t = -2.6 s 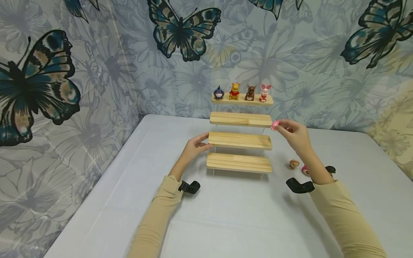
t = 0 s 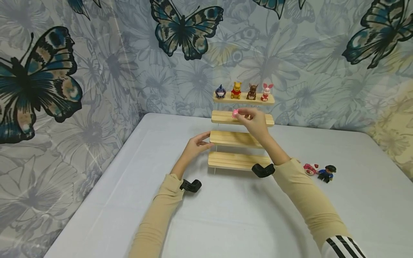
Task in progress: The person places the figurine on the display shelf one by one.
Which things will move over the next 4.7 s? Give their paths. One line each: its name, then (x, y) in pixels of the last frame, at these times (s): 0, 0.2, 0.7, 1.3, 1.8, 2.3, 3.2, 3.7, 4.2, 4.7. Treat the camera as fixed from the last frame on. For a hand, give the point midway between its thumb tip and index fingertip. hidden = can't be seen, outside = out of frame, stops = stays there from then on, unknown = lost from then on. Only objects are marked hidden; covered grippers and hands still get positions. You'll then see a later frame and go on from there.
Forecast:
small light pink figurine: (235, 113) (231, 115) (222, 115) stops
right hand: (241, 113) (237, 113) (227, 114) (224, 114) (224, 113) (225, 112) (226, 112) (228, 112) (231, 112) (240, 115)

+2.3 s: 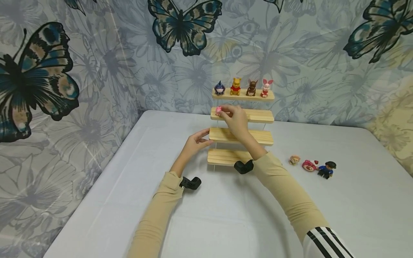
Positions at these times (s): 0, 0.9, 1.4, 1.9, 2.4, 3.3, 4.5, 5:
right hand: (224, 109) (225, 109) (227, 109) (230, 109) (239, 112) (285, 127) (302, 145) (302, 151)

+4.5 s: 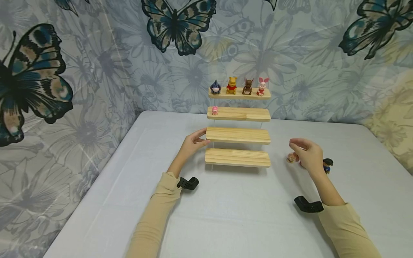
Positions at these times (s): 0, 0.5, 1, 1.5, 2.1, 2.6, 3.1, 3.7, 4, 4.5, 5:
tan round-headed figurine: (292, 158) (292, 158) (292, 158) (292, 158) (292, 156) (292, 156) (292, 156) (292, 154) (293, 150) (294, 142) (292, 133)
right hand: (299, 143) (299, 149) (300, 152) (298, 154) (299, 155) (299, 155) (298, 155) (298, 151) (300, 148) (302, 141) (301, 133)

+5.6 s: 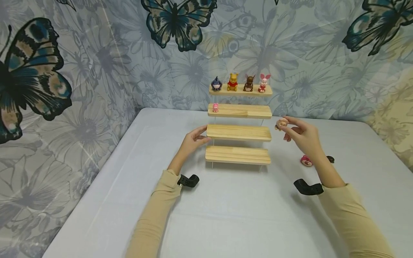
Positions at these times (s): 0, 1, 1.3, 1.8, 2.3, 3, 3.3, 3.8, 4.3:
tan round-headed figurine: (281, 124) (258, 111) (250, 110) (240, 107) (233, 106) stops
right hand: (293, 126) (269, 113) (261, 111) (248, 106) (239, 104) (238, 103) (238, 103) (238, 105) (242, 108)

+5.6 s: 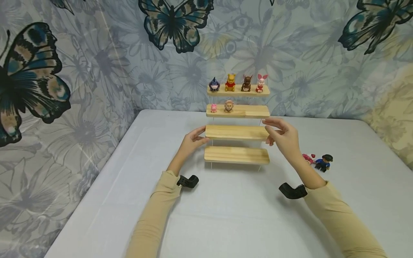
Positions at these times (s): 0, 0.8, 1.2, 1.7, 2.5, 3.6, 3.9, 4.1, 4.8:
right hand: (275, 126) (302, 138) (311, 143) (312, 149) (316, 153) stops

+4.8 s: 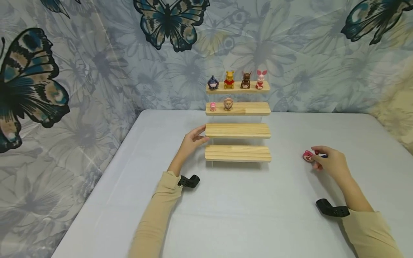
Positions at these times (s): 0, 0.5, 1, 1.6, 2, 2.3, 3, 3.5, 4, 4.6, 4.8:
magenta bear figurine with heart balloon: (308, 156) (308, 155) (304, 151) (298, 151) (298, 151) (295, 151) (289, 135) (283, 123) (273, 118) (262, 113) (256, 110)
right hand: (319, 152) (318, 150) (315, 148) (309, 148) (309, 148) (308, 148) (303, 132) (297, 121) (287, 115) (278, 109) (270, 105)

